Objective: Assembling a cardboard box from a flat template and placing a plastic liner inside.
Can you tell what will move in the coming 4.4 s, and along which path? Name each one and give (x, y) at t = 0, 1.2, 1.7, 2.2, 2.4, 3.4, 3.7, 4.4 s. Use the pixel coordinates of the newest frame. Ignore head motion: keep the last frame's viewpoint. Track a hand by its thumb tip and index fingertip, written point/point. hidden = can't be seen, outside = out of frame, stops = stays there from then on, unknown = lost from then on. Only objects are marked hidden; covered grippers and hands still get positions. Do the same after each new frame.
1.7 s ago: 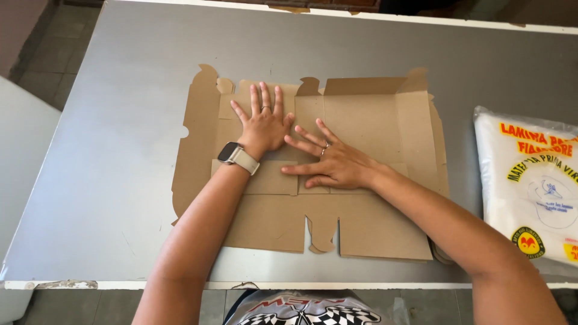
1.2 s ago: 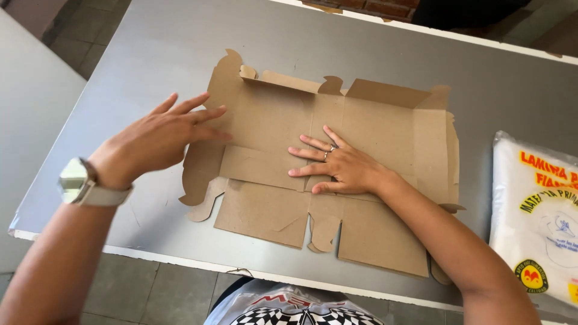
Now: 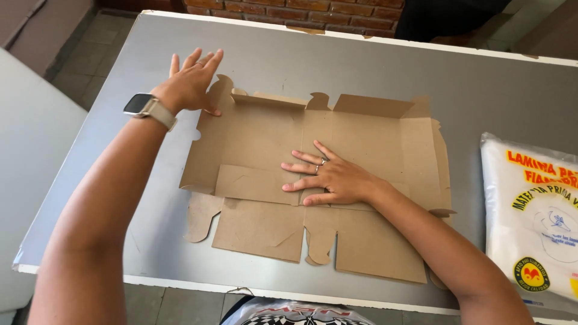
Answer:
brown cardboard box folded from a template: (316, 152) (316, 150) (313, 155) (316, 155) (321, 154) (327, 154) stops
left hand: (218, 118)/(221, 51) (223, 117)/(229, 107) (226, 129)/(223, 99) (188, 194)/(188, 190) (211, 185)/(211, 182) (222, 203)/(219, 171) (226, 121)/(216, 101) (231, 99)/(234, 96)
right hand: (303, 206)/(285, 192) (303, 205)/(283, 190) (302, 206)/(283, 191) (278, 199)/(286, 180) (268, 195)/(255, 163) (274, 202)/(274, 185) (278, 176)/(280, 153) (275, 113)/(275, 115)

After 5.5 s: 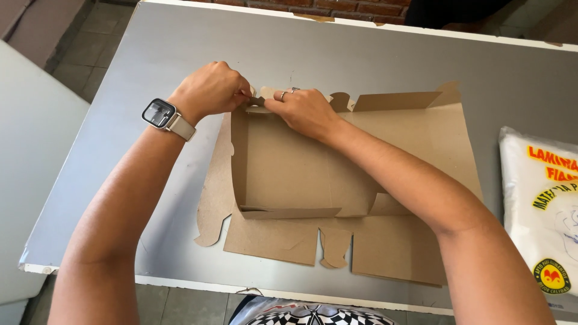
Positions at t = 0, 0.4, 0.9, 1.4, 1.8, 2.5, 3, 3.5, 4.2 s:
brown cardboard box folded from a template: (345, 155) (345, 156) (345, 157) (348, 153) (334, 155) (319, 153) (314, 158) (309, 156) (313, 161)
left hand: (240, 99)/(242, 97) (252, 103)/(255, 100) (255, 105)/(250, 108) (259, 63)/(260, 66) (306, 201)/(301, 199) (392, 216)/(395, 208) (393, 211)/(372, 223) (385, 217)/(364, 218) (380, 173)/(362, 160)
right hand: (279, 105)/(274, 110) (277, 105)/(272, 104) (293, 105)/(288, 108) (291, 93)/(295, 76) (422, 156)/(411, 141) (478, 232)/(451, 223) (437, 225)/(447, 227) (416, 221)/(426, 226) (469, 184)/(472, 166)

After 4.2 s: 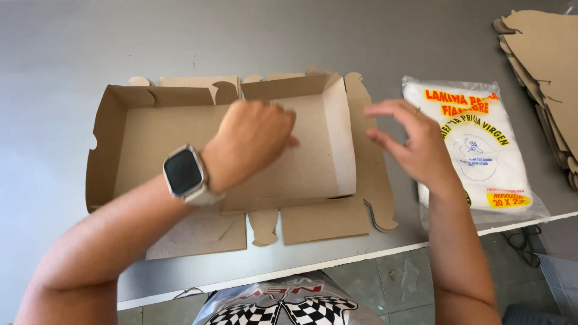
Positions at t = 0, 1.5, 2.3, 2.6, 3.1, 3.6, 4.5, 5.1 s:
brown cardboard box folded from a template: (224, 144) (236, 143) (226, 129) (229, 117) (250, 106) (270, 102) (231, 95) (219, 103)
left hand: (293, 142)/(274, 133) (276, 99)/(298, 94) (199, 185)/(205, 176) (189, 149)/(188, 141) (210, 138)/(200, 139) (211, 148)/(221, 159) (213, 155)/(206, 135) (204, 185)/(213, 135)
right hand: (367, 134)/(366, 117) (339, 79)/(332, 66) (302, 185)/(305, 190) (292, 168)/(293, 172) (278, 160)/(274, 161) (262, 159)/(264, 147) (283, 178)/(279, 175) (303, 148)/(298, 137)

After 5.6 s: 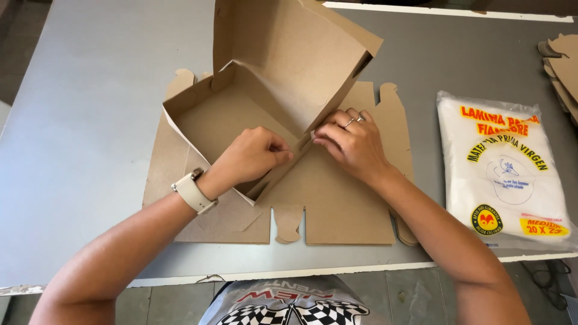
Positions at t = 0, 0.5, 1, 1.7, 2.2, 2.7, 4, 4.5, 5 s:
brown cardboard box folded from a template: (264, 99) (256, 100) (255, 98) (255, 93) (252, 96) (253, 94) (294, 116) (294, 115) (302, 117)
clear plastic liner sheet: hidden hidden hidden hidden hidden hidden hidden (509, 160) (395, 238)
left hand: (289, 155)/(286, 162) (299, 160)/(284, 135) (296, 156)/(284, 131) (293, 169)/(289, 140) (280, 161)/(282, 133) (287, 155)/(286, 120) (269, 198)/(300, 208) (278, 193)/(311, 202) (345, 215)/(313, 90)
right hand: (313, 138)/(321, 135) (306, 137)/(322, 140) (300, 139)/(316, 147) (300, 139)/(313, 149) (303, 137)/(310, 149) (301, 143)/(313, 151) (496, 159)/(498, 140) (514, 149)/(521, 140) (406, 197)/(417, 184)

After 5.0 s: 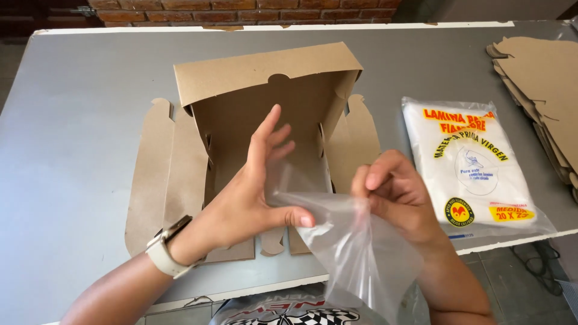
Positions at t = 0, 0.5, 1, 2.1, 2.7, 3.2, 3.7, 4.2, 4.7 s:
brown cardboard box folded from a template: (266, 131) (266, 131) (266, 131) (266, 131) (266, 131) (266, 131) (264, 133) (273, 153) (271, 175)
clear plastic liner sheet: (359, 239) (294, 198) (292, 169) (276, 171) (274, 179) (275, 179) (261, 176) (261, 176) hidden
left hand: (310, 223)/(273, 110) (239, 153)/(201, 150) (293, 209)/(330, 180) (256, 178)/(274, 153) (245, 211)/(263, 151) (242, 189)/(253, 163) (216, 138)/(184, 51) (178, 175)/(204, 124) (198, 206)/(225, 206)
right hand: (367, 200)/(374, 187) (357, 192)/(314, 175) (330, 162)/(325, 157) (301, 174)/(298, 178) (319, 216)/(284, 158) (317, 197)/(287, 157) (336, 105)/(354, 41) (358, 148)/(365, 121) (352, 197)/(345, 197)

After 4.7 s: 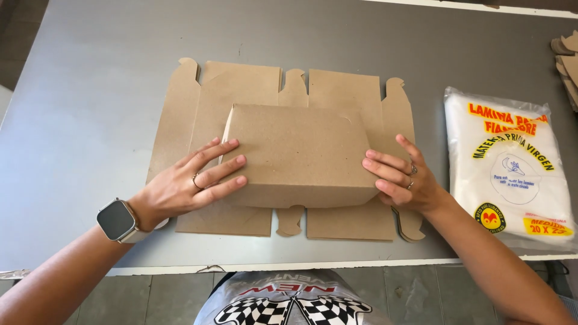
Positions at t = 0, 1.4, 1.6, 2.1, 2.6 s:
brown cardboard box folded from a template: (300, 153) (313, 151) (351, 143) (491, 79) (484, 52)
left hand: (221, 176)/(250, 180) (244, 196)/(236, 144) (278, 187)/(269, 136) (431, 96)/(399, 67) (445, 55)/(419, 39)
right hand: (380, 188)/(375, 187) (370, 198)/(381, 160) (407, 191)/(420, 149) (535, 118)/(543, 92) (520, 68)/(524, 58)

